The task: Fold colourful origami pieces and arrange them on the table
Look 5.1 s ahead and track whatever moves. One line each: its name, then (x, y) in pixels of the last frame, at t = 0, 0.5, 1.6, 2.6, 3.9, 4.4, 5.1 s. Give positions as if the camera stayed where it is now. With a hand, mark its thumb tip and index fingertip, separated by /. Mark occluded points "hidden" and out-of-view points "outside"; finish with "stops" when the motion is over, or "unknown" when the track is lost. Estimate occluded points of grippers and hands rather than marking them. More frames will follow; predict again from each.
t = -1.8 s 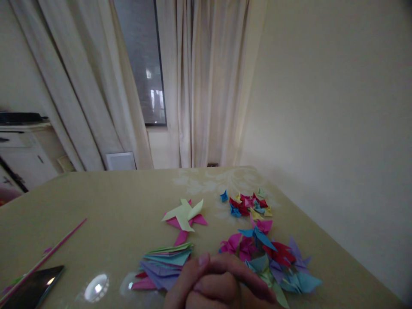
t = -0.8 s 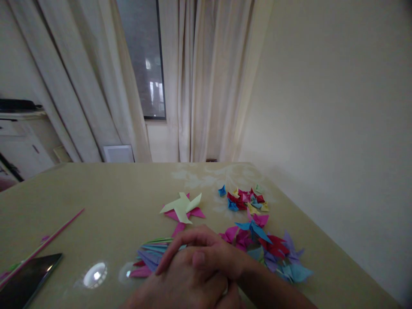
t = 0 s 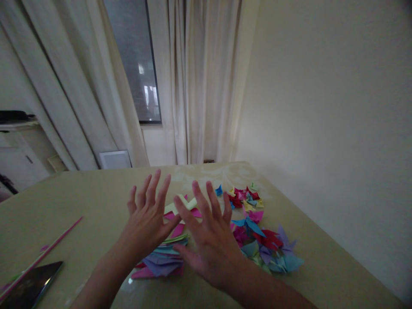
light green paper pinwheel: (180, 204) (180, 204) (180, 204) (148, 249) (128, 247) stops
red paper plane: (139, 263) (139, 263) (139, 263) (139, 263) (175, 264) (169, 244) (169, 244)
light blue paper plane: hidden hidden hidden hidden (187, 233) (192, 219) (188, 221)
pink paper plane: (143, 274) hidden (201, 259) (206, 240) (200, 225) (202, 204) (195, 196)
purple paper plane: (161, 264) (173, 271) hidden (153, 217) (133, 222) stops
purple paper crane: (286, 242) (289, 239) (286, 239) (286, 239) (203, 220) (211, 193) (212, 189)
bright blue paper crane: (250, 225) (247, 225) (170, 234) (170, 234) hidden hidden hidden
left hand: (181, 207)/(169, 176) (170, 287)/(175, 246) (231, 240)/(237, 223) (185, 283)/(185, 241) (182, 225)/(180, 219) (185, 211)/(182, 201) (178, 197)/(174, 190)
right hand: (178, 245)/(175, 197) (245, 261)/(246, 221) (208, 221)/(203, 204) (164, 203)/(163, 192) (199, 224)/(196, 213) (203, 194)/(203, 193) (196, 188)/(204, 192)

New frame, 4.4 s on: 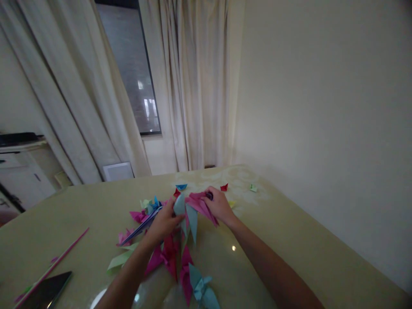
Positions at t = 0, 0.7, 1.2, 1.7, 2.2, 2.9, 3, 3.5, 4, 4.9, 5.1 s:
red paper plane: (171, 256) (171, 256) (171, 256) (171, 256) (171, 256) (171, 256) (171, 256) (171, 256) (187, 241) (147, 234) (150, 229)
pink paper plane: (202, 207) (193, 198) (197, 196) (191, 199) (183, 192) (184, 195) (185, 195) (97, 251) stops
pink paper plane: hidden (191, 197) (176, 199) (112, 220) stops
purple paper crane: (209, 196) (209, 191) (208, 202) hidden hidden (212, 203) (212, 203) (189, 244) (203, 257) (180, 226) (173, 217)
light teal paper crane: (203, 288) (203, 288) (203, 288) (203, 288) (203, 288) (203, 288) (203, 288) (203, 288) (192, 272) (174, 247) (170, 241)
small red paper boat: (224, 187) (224, 187) (224, 187) (224, 187) (224, 187) (224, 187) (224, 187) (224, 187) (219, 190) (169, 204) (169, 204)
small yellow paper boat: (232, 205) (232, 205) (232, 205) (232, 205) (232, 205) (232, 205) (232, 205) (232, 205) (232, 205) (227, 203) (211, 211)
small light green paper boat: (254, 188) (254, 188) (254, 188) (254, 188) (254, 188) (254, 188) (254, 188) (254, 188) (217, 180) (170, 198) (170, 198)
left hand: (186, 215)/(183, 206) (178, 202)/(174, 195) (177, 195)/(179, 195) (199, 208)/(197, 200) (177, 196)/(175, 196) (164, 193)/(166, 190) (182, 199)/(186, 193) (149, 212)/(151, 212) (185, 274)/(197, 250) (182, 242)/(188, 223) (167, 274)/(173, 245)
right hand: (202, 198)/(202, 197) (194, 192)/(203, 196) (198, 184)/(205, 193) (189, 192)/(195, 199) (193, 190)/(196, 201) (194, 187)/(199, 198) (194, 187)/(200, 198) (192, 199)/(199, 183) (214, 183)/(216, 180) (221, 202)/(223, 194) (207, 218)/(208, 203)

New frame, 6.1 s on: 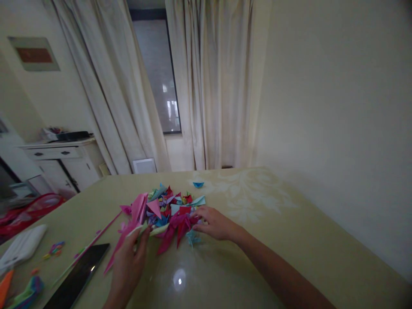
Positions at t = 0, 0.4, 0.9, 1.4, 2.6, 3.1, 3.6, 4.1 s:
light green paper pinwheel: (147, 231) (180, 205) (230, 199) (235, 213) (232, 202) (230, 204) (240, 214) (236, 209)
light blue paper plane: (177, 209) (177, 209) (177, 209) (177, 209) (177, 209) (185, 204) (184, 200) (216, 191)
left hand: (151, 230)/(152, 230) (170, 198)/(173, 198) (187, 210)/(187, 213) (187, 222)/(192, 216) (159, 198)/(163, 199) (180, 214)/(184, 210) (176, 203)/(178, 206) (196, 209)/(200, 204)
right hand: (193, 229)/(190, 221) (193, 222)/(193, 206) (228, 198)/(229, 200) (234, 209)/(238, 210) (234, 199)/(235, 201) (231, 199)/(231, 203) (239, 202)/(240, 199) (218, 193)/(218, 196)

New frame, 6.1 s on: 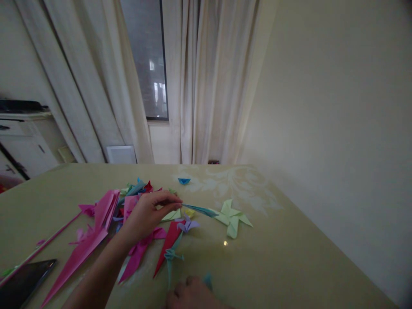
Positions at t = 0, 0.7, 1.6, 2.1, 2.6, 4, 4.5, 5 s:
light blue paper plane: hidden (216, 230) (214, 216) (219, 219) (243, 208) (210, 212) (209, 211) (212, 214)
light blue paper plane: (198, 209) (201, 221) (204, 214) (197, 205) (200, 207) (206, 217) (206, 216) (212, 218)
left hand: (180, 204)/(183, 204) (197, 222)/(201, 214) (194, 215)/(203, 213) (202, 208)/(197, 199) (198, 201)/(196, 195) (201, 205)/(204, 201) (198, 202)/(203, 201) (192, 196)/(197, 193)

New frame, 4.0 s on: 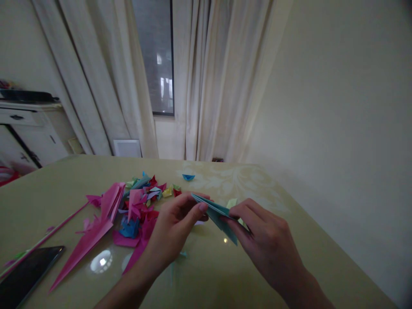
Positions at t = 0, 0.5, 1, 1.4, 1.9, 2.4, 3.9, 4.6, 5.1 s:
light blue paper plane: (218, 211) (217, 210) (220, 214) (221, 214) (217, 204) (212, 212) (208, 206) stops
light blue paper plane: (214, 216) (213, 216) (220, 218) (221, 216) (217, 204) (212, 213) (208, 208) stops
light green paper plane: hidden hidden hidden hidden (177, 206) (172, 206) (207, 214) (210, 203) (206, 202)
left hand: (209, 203)/(211, 200) (205, 201)/(209, 200) (199, 193)/(204, 191) (200, 195)/(203, 196) (169, 212)/(170, 212) (160, 214)/(165, 211) (195, 205)/(202, 205) (197, 204)/(198, 198) (190, 197)/(194, 195)
right hand: (229, 214)/(229, 222) (227, 216)/(225, 221) (210, 234)/(217, 202) (220, 218)/(218, 208) (226, 211)/(220, 210) (225, 212)/(220, 213) (229, 207)/(216, 199) (225, 209)/(221, 213) (221, 211)/(216, 205)

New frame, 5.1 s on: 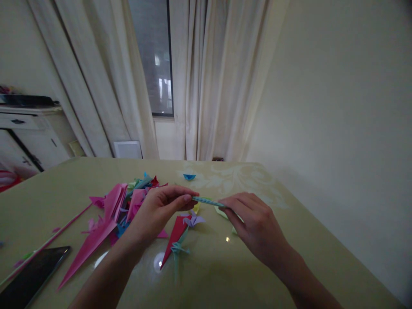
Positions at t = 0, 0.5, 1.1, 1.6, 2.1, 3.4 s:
red paper plane: (175, 235) (175, 235) (175, 235) (175, 212) (192, 189) (206, 204)
light blue paper plane: (209, 203) (210, 197) (213, 192) (214, 193) (226, 185) (212, 200)
light blue paper plane: (209, 203) (210, 197) (213, 192) (214, 193) (226, 185) (212, 200)
light green paper plane: (207, 200) (215, 199) (217, 195) (219, 196) (231, 191) (218, 204)
light teal paper crane: (178, 248) (177, 246) (163, 219) (154, 201) hidden hidden
left hand: (192, 195)/(195, 193) (183, 235)/(182, 235) (165, 200)/(167, 200) (174, 218)/(174, 214) (183, 197)/(186, 199) (196, 211)/(198, 213)
right hand: (222, 208)/(217, 203) (225, 205)/(222, 205) (228, 203)/(223, 200) (228, 203)/(224, 202) (238, 195)/(232, 188) (223, 210)/(218, 208)

